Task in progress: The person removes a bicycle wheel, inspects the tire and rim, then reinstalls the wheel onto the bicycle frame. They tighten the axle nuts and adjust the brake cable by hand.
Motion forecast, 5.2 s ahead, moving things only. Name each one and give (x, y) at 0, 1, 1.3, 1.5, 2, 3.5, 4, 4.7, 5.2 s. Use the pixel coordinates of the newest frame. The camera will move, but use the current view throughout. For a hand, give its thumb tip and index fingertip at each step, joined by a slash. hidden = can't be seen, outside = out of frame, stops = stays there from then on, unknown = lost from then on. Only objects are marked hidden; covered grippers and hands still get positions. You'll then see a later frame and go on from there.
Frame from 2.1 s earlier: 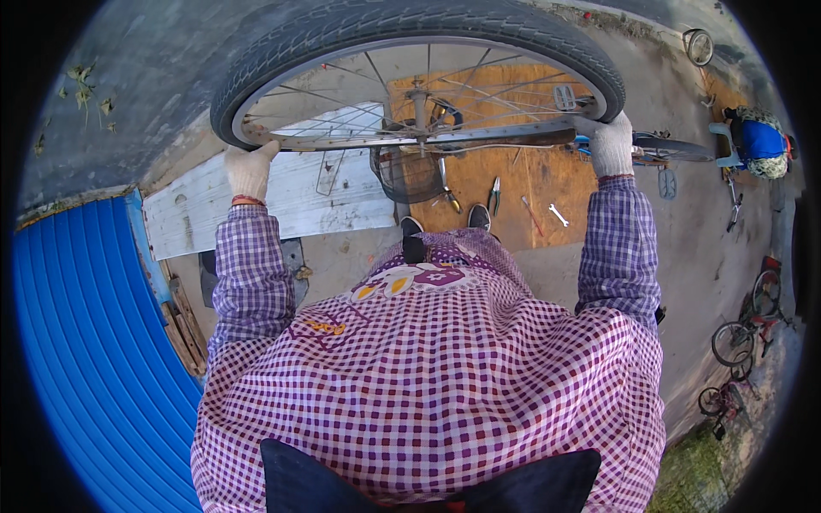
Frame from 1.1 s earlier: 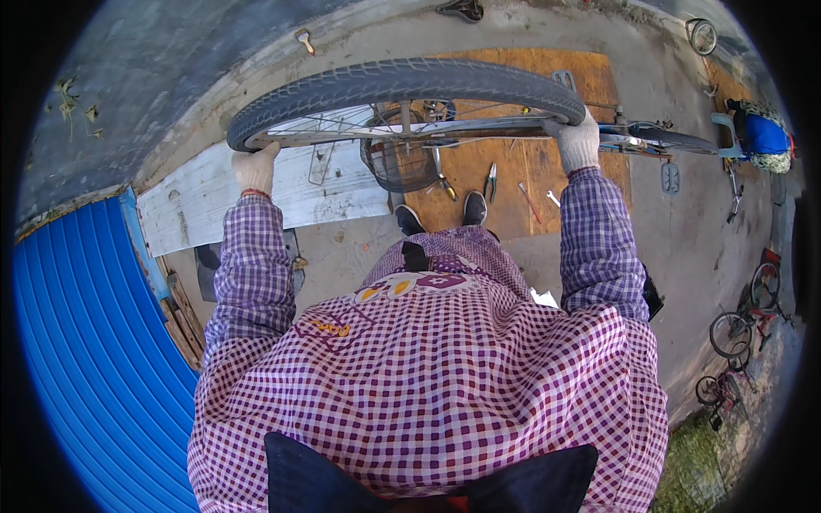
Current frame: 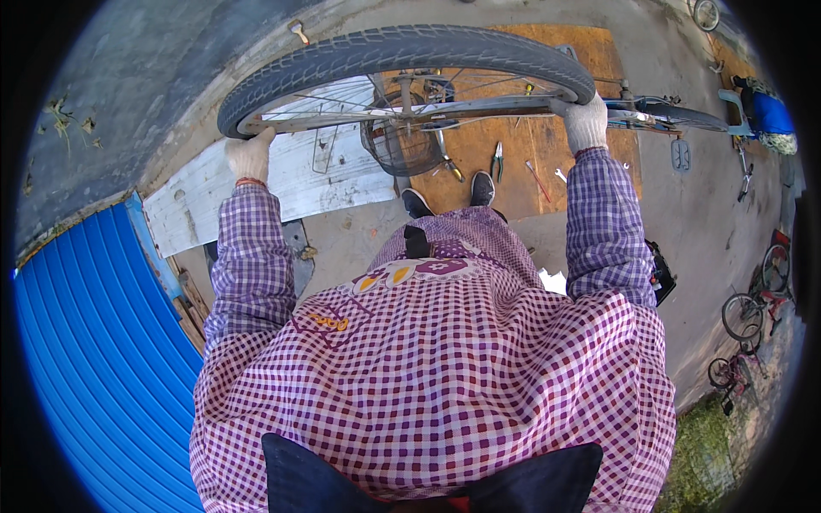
bicycle front wheel with black tire: (405, 90) (414, 85) (415, 87) (417, 87) (420, 89) (425, 86) (426, 90) (415, 93) (413, 91)
left hand: (271, 130)/(257, 124) (275, 127)/(263, 120) (277, 128)/(263, 121) (279, 127)/(264, 120) (282, 126)/(268, 119) (287, 132)/(276, 124) (291, 134)/(280, 125) (281, 137)/(260, 125) (284, 127)/(268, 118)
right hand: (550, 102)/(559, 82) (562, 99)/(569, 77) (563, 101)/(569, 82) (565, 101)/(571, 83) (563, 105)/(571, 87) (568, 95)/(576, 78) (568, 99)/(576, 81) (568, 99)/(594, 74) (522, 75)/(543, 33)

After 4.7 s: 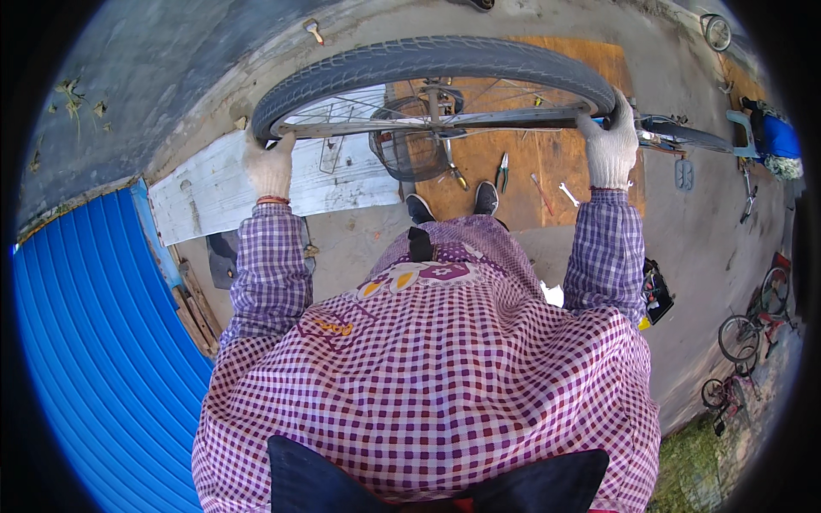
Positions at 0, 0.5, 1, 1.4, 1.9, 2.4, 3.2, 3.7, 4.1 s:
bicycle front wheel with black tire: (434, 95) (436, 94) (428, 114) (436, 114) (429, 112) (421, 103) (398, 91) (401, 98) (409, 113)
left hand: (291, 131)/(269, 117) (296, 121)/(279, 110) (314, 127)/(294, 116) (327, 124)/(309, 115) (325, 122)/(307, 111) (314, 117)/(297, 105) (284, 99)/(262, 79) (308, 233)/(299, 222) (318, 252)/(312, 240)
right hand: (583, 112)/(610, 88) (549, 88)/(572, 49) (540, 96)/(563, 68) (553, 94)/(570, 70) (546, 91)/(565, 69) (548, 85)/(568, 59) (498, 56)/(523, 31) (470, 53)/(495, 7) (442, 59)/(451, 16)

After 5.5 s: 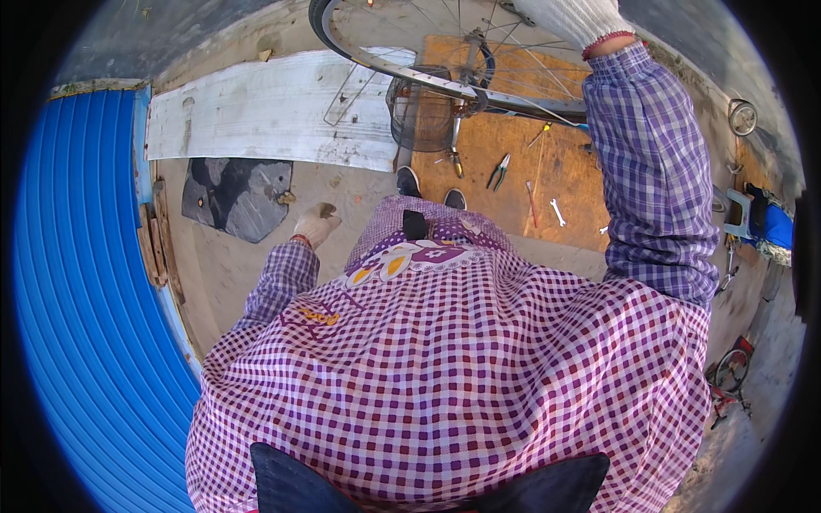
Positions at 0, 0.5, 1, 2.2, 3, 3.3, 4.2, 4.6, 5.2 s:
bicycle front wheel with black tire: (472, 51) (463, 37) (394, 40) (560, 160) (581, 183) (603, 193) (579, 153) (548, 117) (662, 117)
left hand: (335, 219)/(330, 208) (329, 216)/(324, 205) (303, 215)/(298, 205) (303, 233)/(301, 224) (293, 215)/(291, 209) (296, 221)/(294, 214) (304, 206)/(303, 197) (318, 187)/(318, 177) (337, 176)/(333, 167)
right hand: outside outside outside (721, 164)/(725, 145) (737, 209)/(744, 204) (732, 209)/(738, 223) (696, 128)/(717, 125) (641, 101)/(670, 75) (735, 137)/(756, 155)

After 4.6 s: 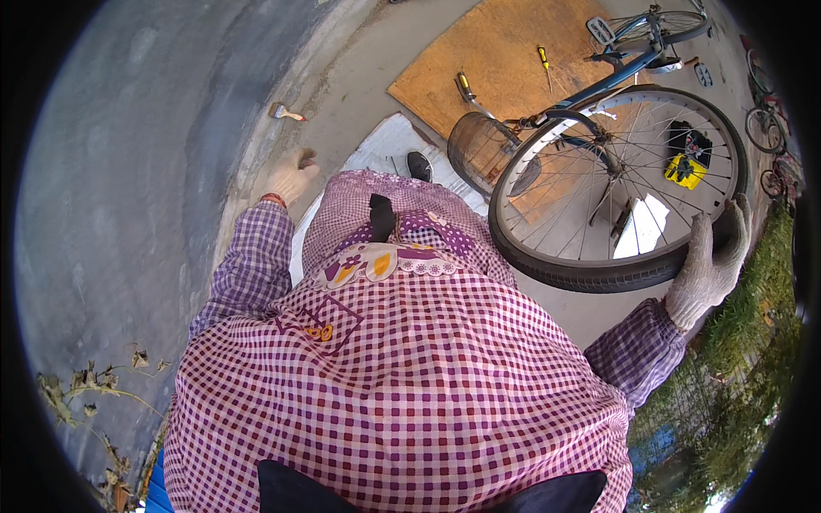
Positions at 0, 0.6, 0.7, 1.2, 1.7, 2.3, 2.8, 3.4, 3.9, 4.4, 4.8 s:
bicycle front wheel with black tire: (618, 182) (717, 206) (720, 191) (716, 111) outside hidden outside (71, 98) (134, 80) (145, 73) outside
left hand: (313, 169)/(311, 155) (347, 165)/(339, 150) (355, 152)/(349, 134) (426, 128)/(418, 108) (381, 90)/(368, 71) (368, 86)/(351, 73) (357, 87)/(342, 73) (313, 115)/(312, 95) (314, 131)/(317, 87) (316, 138)/(320, 97) (386, 118)/(377, 80)
right hand: (703, 214)/(731, 203) (741, 236)/(749, 247) (734, 222)/(743, 235) (682, 162)/(715, 145) (551, 77)/(610, 29) (523, 60)/(594, 3) (539, 93)/(601, 39) (412, 94)/(515, 34) (478, 129)/(559, 86) (499, 157)/(576, 122) (603, 157)/(630, 120)

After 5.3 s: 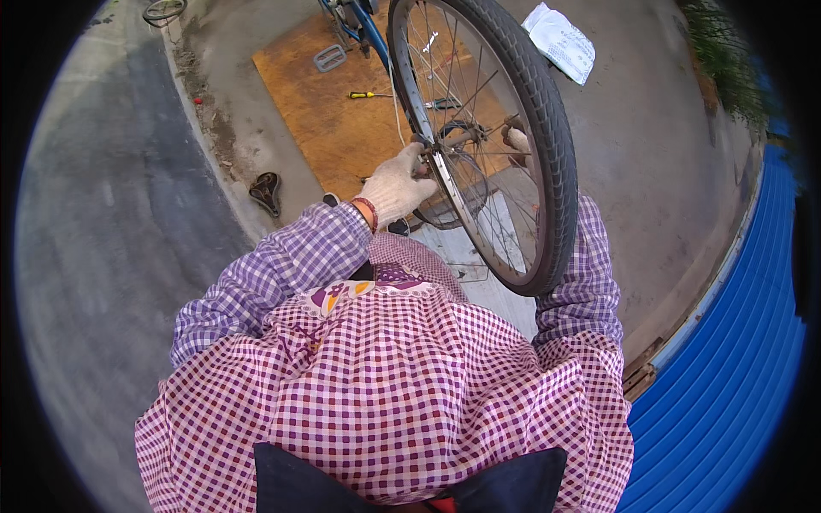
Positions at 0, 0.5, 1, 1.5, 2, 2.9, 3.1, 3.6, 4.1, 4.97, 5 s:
bicycle front wheel with black tire: (477, 133) (486, 130) (476, 134) (482, 136) (493, 151) (115, 177) stops
left hand: (430, 186)/(415, 149) (437, 178)/(423, 138) (432, 177)/(420, 146) (431, 182)/(417, 143) (387, 196)/(381, 175) (357, 211)/(340, 214) (353, 215)/(336, 216) (349, 217)/(336, 218) (316, 210)/(306, 213) (329, 251)/(315, 255) (329, 250)/(315, 253)
right hand: (514, 129)/(511, 128) (503, 127)/(501, 122) (489, 126)/(489, 118) (499, 131)/(499, 121) (499, 150)/(499, 137) (562, 190)/(563, 184) (559, 207)/(560, 203) (548, 227)/(547, 226) (512, 247)/(510, 246) (441, 184)/(446, 185) (439, 182)/(444, 183)

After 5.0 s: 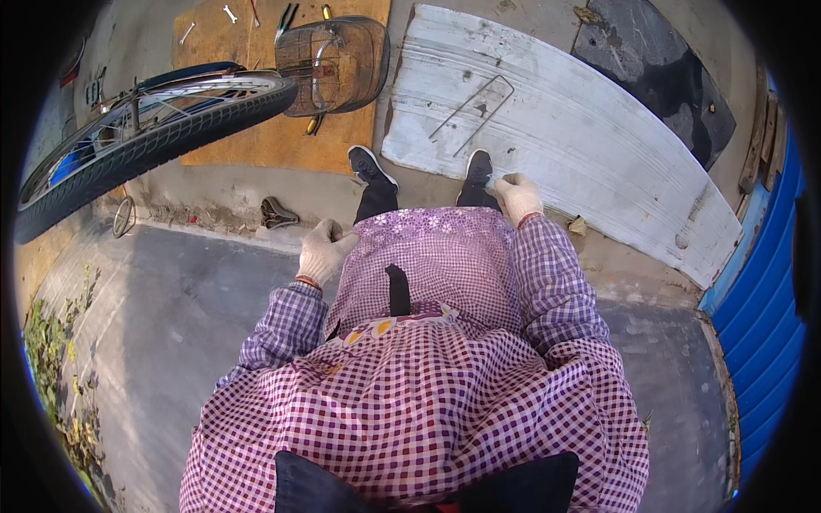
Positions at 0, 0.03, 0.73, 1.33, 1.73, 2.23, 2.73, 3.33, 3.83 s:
U-shaped metal wire stay: (473, 115) (473, 115) (473, 115) (492, 78) (464, 98) hidden hidden (224, 244) hidden
left hand: (352, 246)/(336, 247) (352, 245)/(336, 245) (396, 191)/(400, 172) (399, 187)/(405, 169) (392, 189)/(390, 177) (388, 196)/(387, 161) (356, 181)/(362, 161) (269, 177)/(274, 165) (276, 220)/(280, 208)
right hand: (496, 188)/(501, 190) (494, 185)/(499, 187) (499, 135)/(503, 143) (493, 127)/(496, 131) (452, 140)/(452, 146) (524, 193)/(523, 212) (495, 173)/(482, 196) (444, 208)/(447, 206) (380, 212)/(388, 199)

